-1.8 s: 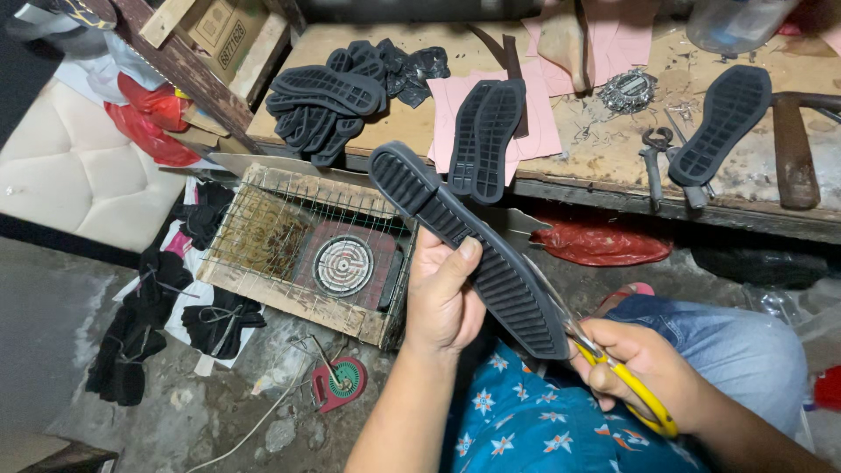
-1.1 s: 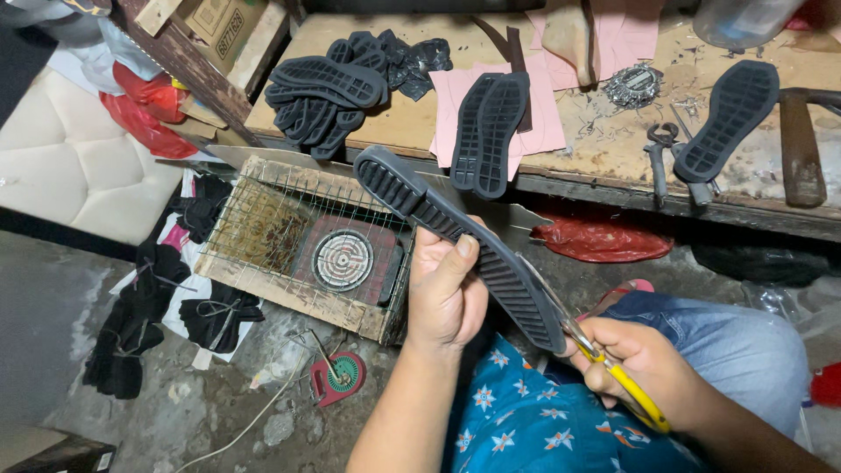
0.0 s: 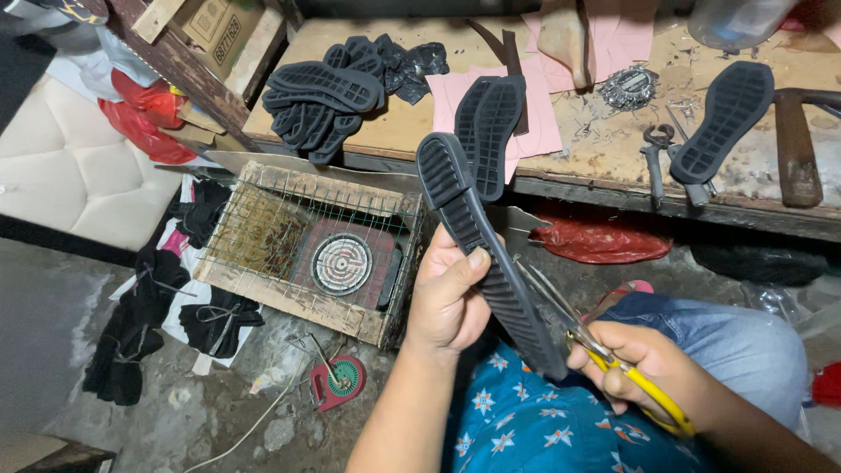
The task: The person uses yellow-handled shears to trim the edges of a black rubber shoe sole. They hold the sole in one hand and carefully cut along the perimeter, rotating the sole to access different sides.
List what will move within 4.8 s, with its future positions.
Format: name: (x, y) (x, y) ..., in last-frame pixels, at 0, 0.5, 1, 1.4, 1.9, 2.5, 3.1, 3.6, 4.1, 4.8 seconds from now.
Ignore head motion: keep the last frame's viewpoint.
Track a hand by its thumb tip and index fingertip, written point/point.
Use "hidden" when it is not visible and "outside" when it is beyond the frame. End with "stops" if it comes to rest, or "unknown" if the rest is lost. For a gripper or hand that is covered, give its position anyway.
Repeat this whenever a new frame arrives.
black rubber shoe sole: (491, 256) (500, 251) (509, 257) (519, 264) (522, 274) (530, 285) (523, 256) (540, 262) (557, 294) (520, 273)
yellow-handled shears: (599, 352) (604, 347) (606, 349) (609, 348) (597, 342) (600, 341) (613, 308) (606, 306) (689, 223) (599, 356)
left hand: (483, 254)/(481, 220) (507, 261)/(503, 235) (513, 266)/(511, 237) (528, 271)/(527, 243) (506, 257)/(517, 254) (520, 267)/(522, 246) (488, 241)/(499, 201) (505, 240)/(492, 191) (520, 305)/(570, 302) (522, 279)/(524, 241)
right hand: (600, 380)/(576, 363) (592, 370)/(594, 368) (596, 371)/(590, 361) (593, 367)/(578, 353) (592, 361)/(565, 346) (579, 354)/(570, 341) (581, 352)/(570, 311) (604, 347)/(589, 332) (677, 240)/(644, 236) (573, 368)/(555, 344)

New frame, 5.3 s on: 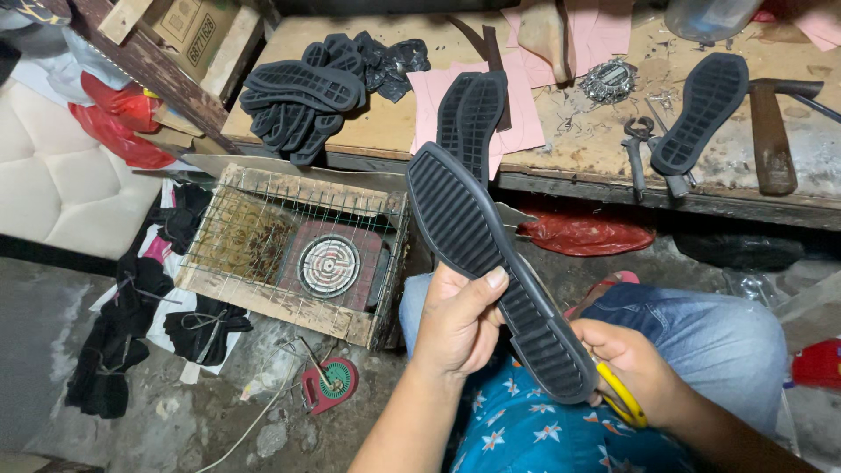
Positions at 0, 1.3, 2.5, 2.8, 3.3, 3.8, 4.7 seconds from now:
black rubber shoe sole: (502, 269) (507, 273) (510, 271) (509, 269) (495, 268) (454, 234) (477, 274)
yellow-handled shears: (598, 365) (587, 347) (587, 345) (589, 345) (577, 351) (622, 287) (591, 320)
left hand: (501, 274)/(501, 244) (508, 284)/(506, 252) (519, 282)/(522, 260) (519, 281)/(522, 258) (495, 279)/(502, 265) (470, 251)/(471, 225) (460, 270)/(455, 235)
right hand: (567, 366)/(543, 353) (590, 364)/(555, 339) (588, 359)/(554, 344) (576, 359)/(556, 346) (576, 374)/(563, 338) (615, 307)/(597, 302) (582, 361)/(593, 307)

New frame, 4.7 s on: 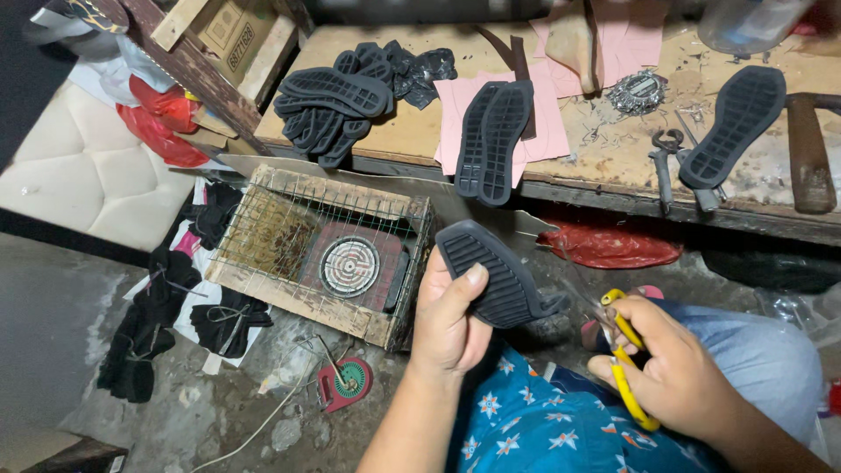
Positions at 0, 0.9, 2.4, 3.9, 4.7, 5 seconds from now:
black rubber shoe sole: (497, 279) (509, 308) (518, 311) (533, 315) (590, 296) (597, 266)
yellow-handled shears: (611, 331) (593, 344) (592, 344) (594, 338) (666, 245) (701, 249)
left hand: (480, 273)/(476, 239) (473, 280)/(466, 248) (494, 293)/(491, 254) (519, 306)/(518, 272) (589, 332)/(595, 285) (562, 312)/(552, 323)
right hand: (600, 372)/(613, 318) (576, 392)/(595, 362) (579, 380)/(587, 321) (582, 375)/(596, 321) (619, 281)/(624, 252) (637, 266)/(660, 248)

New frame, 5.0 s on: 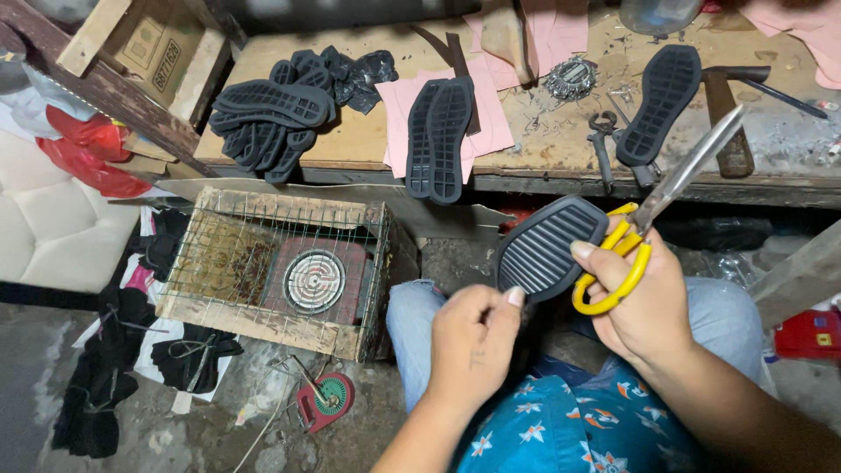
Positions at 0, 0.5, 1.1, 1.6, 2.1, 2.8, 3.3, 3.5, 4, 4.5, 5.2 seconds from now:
black rubber shoe sole: (547, 254) (472, 263) (435, 261) (432, 263) (444, 269) (452, 272) (452, 274) (451, 275) (443, 261) (438, 267) (499, 286)
yellow-handled shears: (637, 226) (581, 296) (584, 317) (587, 319) (581, 315) (581, 317) (576, 315) (578, 318) (572, 314) (558, 316) (597, 309)
left hand: (520, 303)/(513, 315) (479, 284)/(478, 249) (445, 278)/(447, 245) (445, 278)/(447, 249) (457, 288)/(462, 255) (465, 296)/(474, 267) (470, 302)/(479, 269) (471, 301)/(480, 270) (440, 279)/(444, 253) (439, 282)/(444, 262) (454, 270)/(454, 242)
right hand: (583, 250)/(601, 230) (560, 320)/(552, 287) (581, 368)/(588, 310) (586, 379)/(599, 342) (581, 375)/(582, 345) (591, 378)/(582, 349) (579, 377)/(580, 330) (581, 375)/(579, 321) (555, 352)/(569, 298) (540, 353)/(561, 300) (561, 337)/(569, 299)

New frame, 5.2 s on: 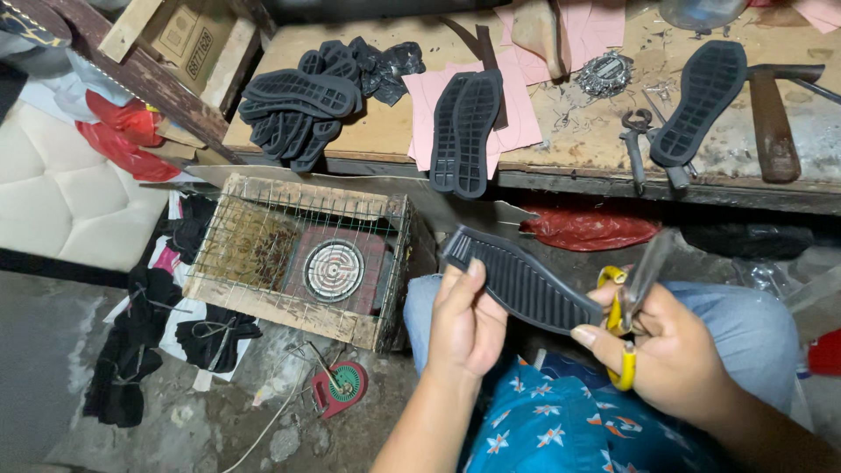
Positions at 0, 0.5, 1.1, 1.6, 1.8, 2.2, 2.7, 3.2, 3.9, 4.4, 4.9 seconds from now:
black rubber shoe sole: (523, 284) (472, 275) (469, 273) (472, 274) (471, 275) (476, 276) (473, 272) (491, 276) (523, 310) stops
yellow-handled shears: (624, 313) (600, 331) (598, 328) (595, 329) (593, 328) (593, 328) (604, 319) (603, 319) (592, 321) (608, 317) (618, 325)
left hand: (478, 265)/(479, 237) (460, 270)/(457, 256) (455, 263)/(459, 251) (462, 268)/(464, 255) (461, 269)/(464, 256) (468, 274)/(472, 259) (459, 272)/(466, 248) (498, 286)/(503, 266) (520, 312)/(536, 300) (534, 320)/(538, 297) (528, 323)/(534, 306)
right hand: (585, 339)/(595, 300) (584, 368)/(601, 316) (591, 379)/(617, 337) (587, 380)/(595, 316) (588, 381)/(590, 329) (588, 385)/(598, 323) (590, 353)/(606, 314) (585, 354)/(598, 303) (574, 357)/(599, 314) (594, 368)/(609, 310) (615, 376)/(628, 329)

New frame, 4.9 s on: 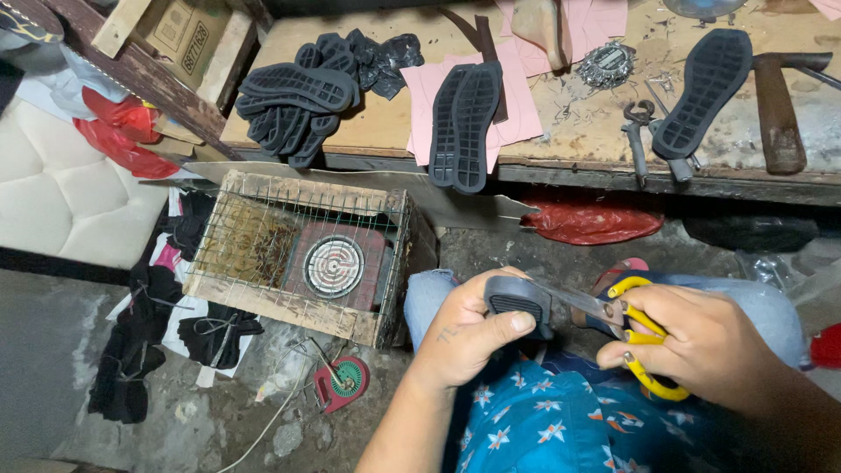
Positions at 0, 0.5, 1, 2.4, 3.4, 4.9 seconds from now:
black rubber shoe sole: (519, 302) (508, 296) (509, 301) (495, 258) (480, 267) (499, 284)
left hand: (528, 321)/(534, 303) (520, 320)/(524, 301) (519, 324)/(523, 304) (500, 274)/(514, 247) (490, 283)/(495, 253) (509, 307)/(504, 253)
right hand: (617, 372)/(629, 324) (625, 368)/(631, 309) (639, 371)/(632, 303) (587, 344)/(604, 295) (597, 379)/(608, 349) (606, 380)/(612, 326)

